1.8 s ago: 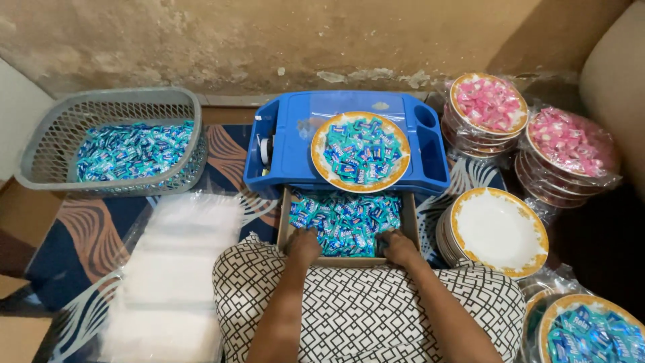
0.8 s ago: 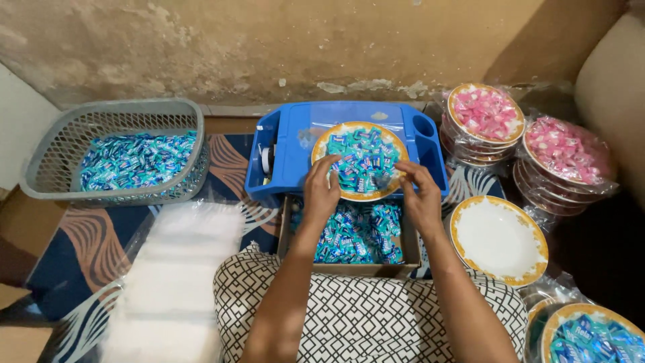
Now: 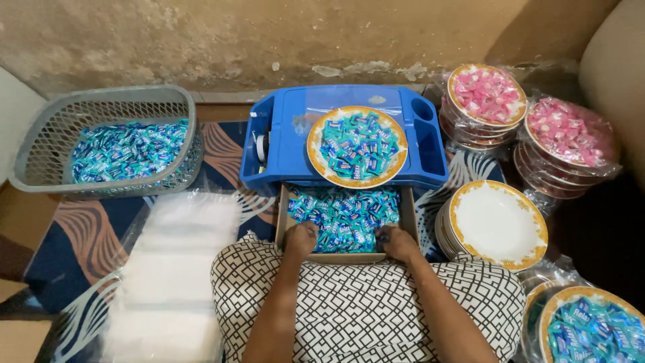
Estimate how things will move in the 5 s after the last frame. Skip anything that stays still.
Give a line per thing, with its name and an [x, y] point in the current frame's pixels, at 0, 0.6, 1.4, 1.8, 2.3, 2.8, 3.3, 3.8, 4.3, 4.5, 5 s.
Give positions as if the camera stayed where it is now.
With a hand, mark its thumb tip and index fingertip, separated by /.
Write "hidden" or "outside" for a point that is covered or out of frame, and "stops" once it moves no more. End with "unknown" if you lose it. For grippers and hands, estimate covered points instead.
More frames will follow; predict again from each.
left hand: [314, 234]/[318, 232] [301, 223]/[299, 210] [303, 198]/[309, 185] [315, 238]/[313, 221] [319, 235]/[319, 229] [301, 222]/[309, 215] [323, 155]/[330, 142] [306, 215]/[310, 208] [309, 224]/[314, 216] [308, 224]/[313, 216] [317, 234]/[320, 223]
right hand: [382, 245]/[376, 235] [392, 230]/[390, 215] [395, 207]/[385, 201] [381, 244]/[376, 232] [379, 244]/[376, 243] [393, 221]/[386, 217] [363, 167]/[357, 155] [342, 166]/[341, 151] [333, 157]/[336, 137] [355, 155]/[349, 140] [379, 245]/[375, 222]

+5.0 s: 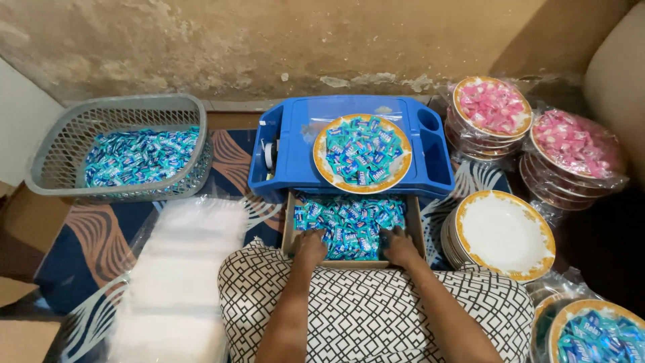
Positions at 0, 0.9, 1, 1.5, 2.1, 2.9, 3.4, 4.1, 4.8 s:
left hand: [323, 242]/[326, 231] [317, 233]/[317, 228] [313, 225]/[311, 219] [313, 188]/[313, 172] [322, 243]/[325, 239] [311, 229]/[315, 227] [319, 173]/[319, 165] [319, 246]/[326, 240] [331, 183]/[341, 171]
right hand: [385, 254]/[381, 231] [394, 232]/[393, 221] [403, 226]/[402, 213] [409, 184]/[404, 176] [383, 252]/[379, 243] [400, 229]/[397, 222] [415, 183]/[405, 178] [388, 250]/[383, 238] [405, 186]/[407, 169]

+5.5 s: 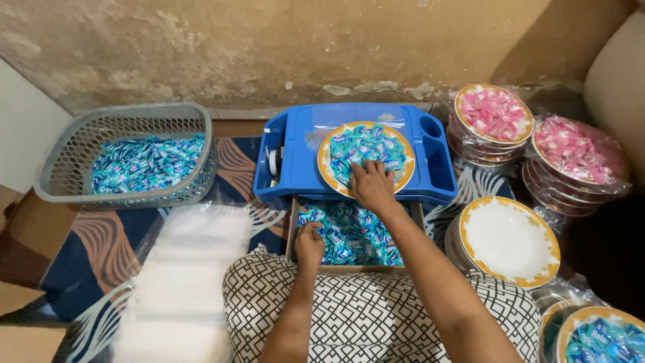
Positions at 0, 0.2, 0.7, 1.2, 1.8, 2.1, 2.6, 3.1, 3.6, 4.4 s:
left hand: [314, 232]/[320, 227] [316, 235]/[322, 230] [317, 237]/[321, 233] [319, 237]/[324, 235] [321, 239]/[324, 229] [326, 251]/[327, 250] [315, 236]/[319, 227] [331, 170]/[325, 158] [327, 254]/[325, 241] [314, 247]/[319, 231]
right hand: [352, 176]/[352, 166] [349, 171]/[349, 158] [357, 170]/[357, 157] [343, 170]/[346, 156] [386, 219]/[377, 219] [382, 258]/[379, 242] [394, 235]/[396, 229] [401, 163]/[400, 153] [386, 255]/[384, 244] [387, 252]/[386, 247]

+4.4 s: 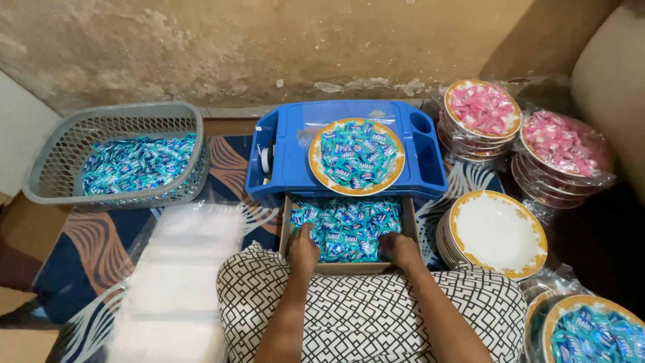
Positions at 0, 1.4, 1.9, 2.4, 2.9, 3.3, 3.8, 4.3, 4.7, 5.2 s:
blue wrapped candies: hidden hidden hidden hidden hidden hidden [387, 245] [395, 187] hidden hidden
left hand: [311, 244]/[315, 229] [322, 251]/[325, 244] [323, 232]/[324, 215] [320, 187]/[321, 174] [316, 238]/[318, 218] [317, 246]/[319, 247] [318, 244]/[319, 242] [335, 171]/[329, 164] [308, 222]/[303, 213] [316, 253]/[323, 249]
right hand: [383, 248]/[382, 243] [383, 254]/[380, 245] [402, 224]/[399, 217] [409, 185]/[406, 178] [378, 243]/[379, 218] [380, 243]/[378, 239] [380, 248]/[377, 242] [401, 179]/[405, 168] [390, 226]/[391, 218] [385, 254]/[382, 245]

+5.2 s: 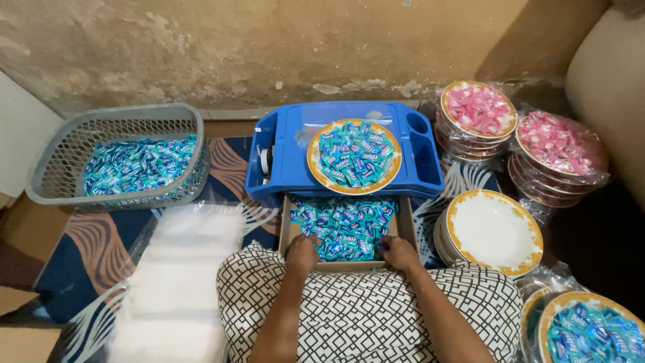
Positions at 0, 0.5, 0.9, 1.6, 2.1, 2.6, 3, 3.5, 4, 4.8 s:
left hand: [312, 251]/[320, 247] [309, 239]/[315, 233] [332, 177]/[334, 162] [318, 248]/[321, 243] [313, 238]/[317, 235] [326, 162]/[324, 148] [311, 217]/[314, 212] [312, 229]/[316, 225] [312, 232]/[315, 228] [319, 242]/[324, 238]
right hand: [381, 251]/[378, 243] [383, 230]/[381, 224] [377, 183]/[377, 167] [382, 253]/[376, 245] [388, 232]/[385, 225] [383, 169]/[380, 154] [336, 174]/[337, 164] [327, 162]/[337, 154] [337, 161]/[337, 147] [380, 248]/[377, 237]

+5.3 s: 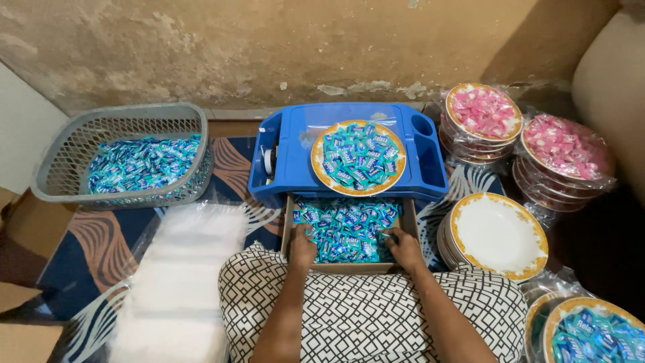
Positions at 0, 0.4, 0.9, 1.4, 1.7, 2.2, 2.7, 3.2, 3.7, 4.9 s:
blue wrapped candies: [385, 237] [392, 172] hidden hidden hidden hidden hidden hidden hidden hidden
blue wrapped candies: hidden hidden hidden hidden hidden hidden [311, 241] [335, 168] hidden hidden
left hand: [307, 245]/[311, 229] [328, 180]/[340, 166] [306, 233]/[308, 215] [315, 249]/[317, 239] [316, 248]/[319, 240] [313, 244]/[317, 238] [311, 242]/[314, 239] [328, 172]/[330, 158] [313, 222]/[316, 212] [322, 244]/[324, 239]
right hand: [385, 239]/[382, 232] [396, 179]/[393, 171] [384, 241]/[384, 228] [384, 245]/[380, 239] [389, 240]/[381, 231] [388, 244]/[384, 239] [386, 243]/[384, 238] [396, 177]/[392, 168] [354, 174]/[348, 162] [387, 247]/[379, 238]

